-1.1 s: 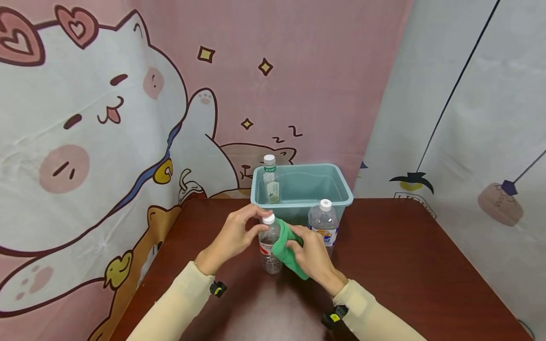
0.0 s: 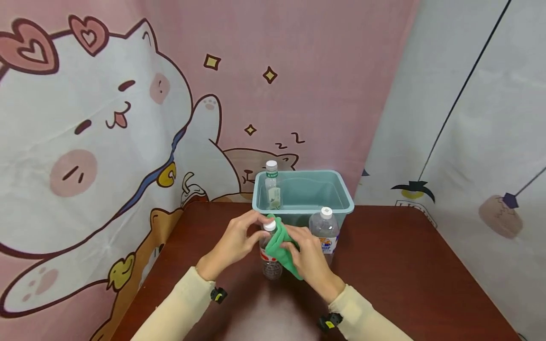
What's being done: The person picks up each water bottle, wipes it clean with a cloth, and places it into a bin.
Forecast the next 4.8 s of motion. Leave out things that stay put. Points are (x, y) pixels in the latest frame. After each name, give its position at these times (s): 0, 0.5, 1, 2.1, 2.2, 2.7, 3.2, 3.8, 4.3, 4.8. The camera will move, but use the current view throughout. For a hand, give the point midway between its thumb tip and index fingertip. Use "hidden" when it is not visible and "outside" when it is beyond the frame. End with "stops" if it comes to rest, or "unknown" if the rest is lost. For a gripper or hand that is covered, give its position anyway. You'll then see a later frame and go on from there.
green cloth: (282, 249) (286, 269) (288, 275) (278, 245) (278, 245) (284, 252) (288, 271) stops
right hand: (285, 235) (288, 253) (289, 260) (279, 227) (279, 228) (284, 237) (287, 256) (286, 257) (287, 254) (292, 252)

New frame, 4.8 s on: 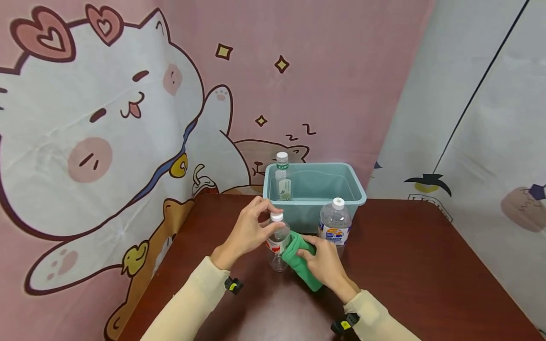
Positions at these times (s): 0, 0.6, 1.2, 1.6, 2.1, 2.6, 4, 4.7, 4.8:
green cloth: (299, 260) (291, 242) (290, 242) (295, 259) (296, 271) (296, 262) (286, 239) (295, 259) (296, 262)
right hand: (303, 244) (296, 225) (292, 226) (297, 241) (296, 257) (298, 245) (289, 224) (296, 244) (295, 248)

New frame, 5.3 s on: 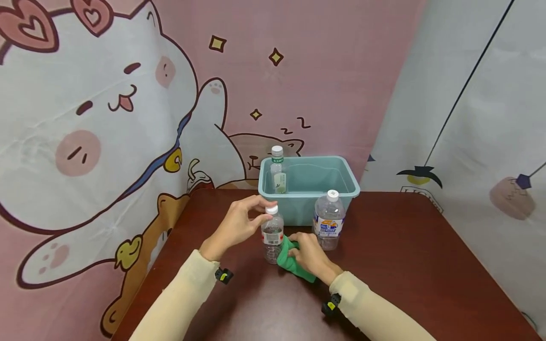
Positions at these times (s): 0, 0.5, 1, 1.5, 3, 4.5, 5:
green cloth: (292, 261) (293, 254) (290, 236) (283, 231) (284, 230) (291, 258) (289, 242)
right hand: (292, 248) (293, 236) (290, 218) (285, 212) (285, 215) (290, 243) (290, 225)

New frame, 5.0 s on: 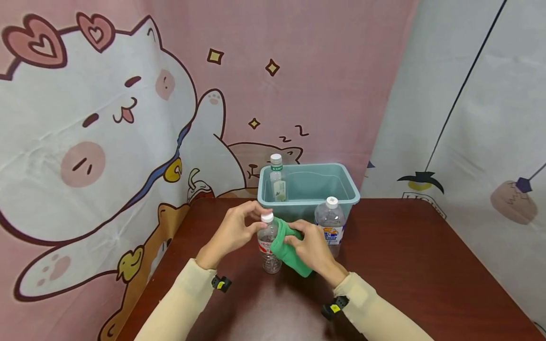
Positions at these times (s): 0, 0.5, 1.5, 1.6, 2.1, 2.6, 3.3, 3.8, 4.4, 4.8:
green cloth: (288, 249) (280, 239) (290, 263) (290, 265) (290, 271) (289, 263) (285, 243) (281, 240) (287, 249) (290, 266)
right hand: (289, 233) (281, 223) (290, 247) (290, 250) (291, 259) (290, 246) (287, 226) (284, 224) (289, 234) (290, 251)

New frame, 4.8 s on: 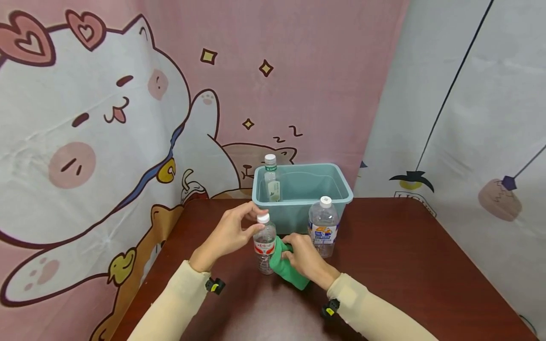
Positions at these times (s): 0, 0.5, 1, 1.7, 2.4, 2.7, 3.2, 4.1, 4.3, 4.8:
green cloth: (285, 265) (286, 270) (285, 263) (276, 241) (278, 242) (285, 243) (291, 238) (279, 242) (282, 246) (288, 264)
right hand: (285, 251) (287, 259) (286, 247) (278, 225) (280, 225) (287, 225) (294, 222) (281, 225) (282, 230) (287, 251)

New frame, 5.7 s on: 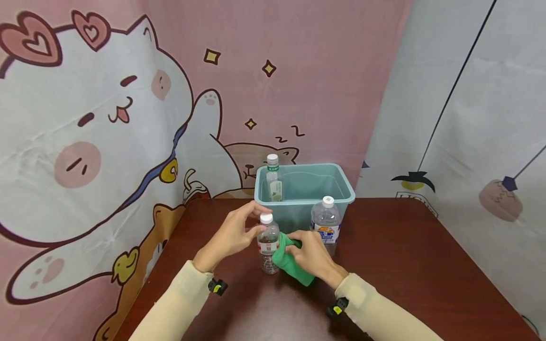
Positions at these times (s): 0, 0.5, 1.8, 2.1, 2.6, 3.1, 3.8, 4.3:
green cloth: (289, 260) (282, 243) (285, 254) (288, 266) (289, 270) (287, 258) (282, 239) (283, 241)
right hand: (289, 244) (284, 227) (282, 243) (284, 255) (287, 262) (286, 242) (280, 223) (280, 229)

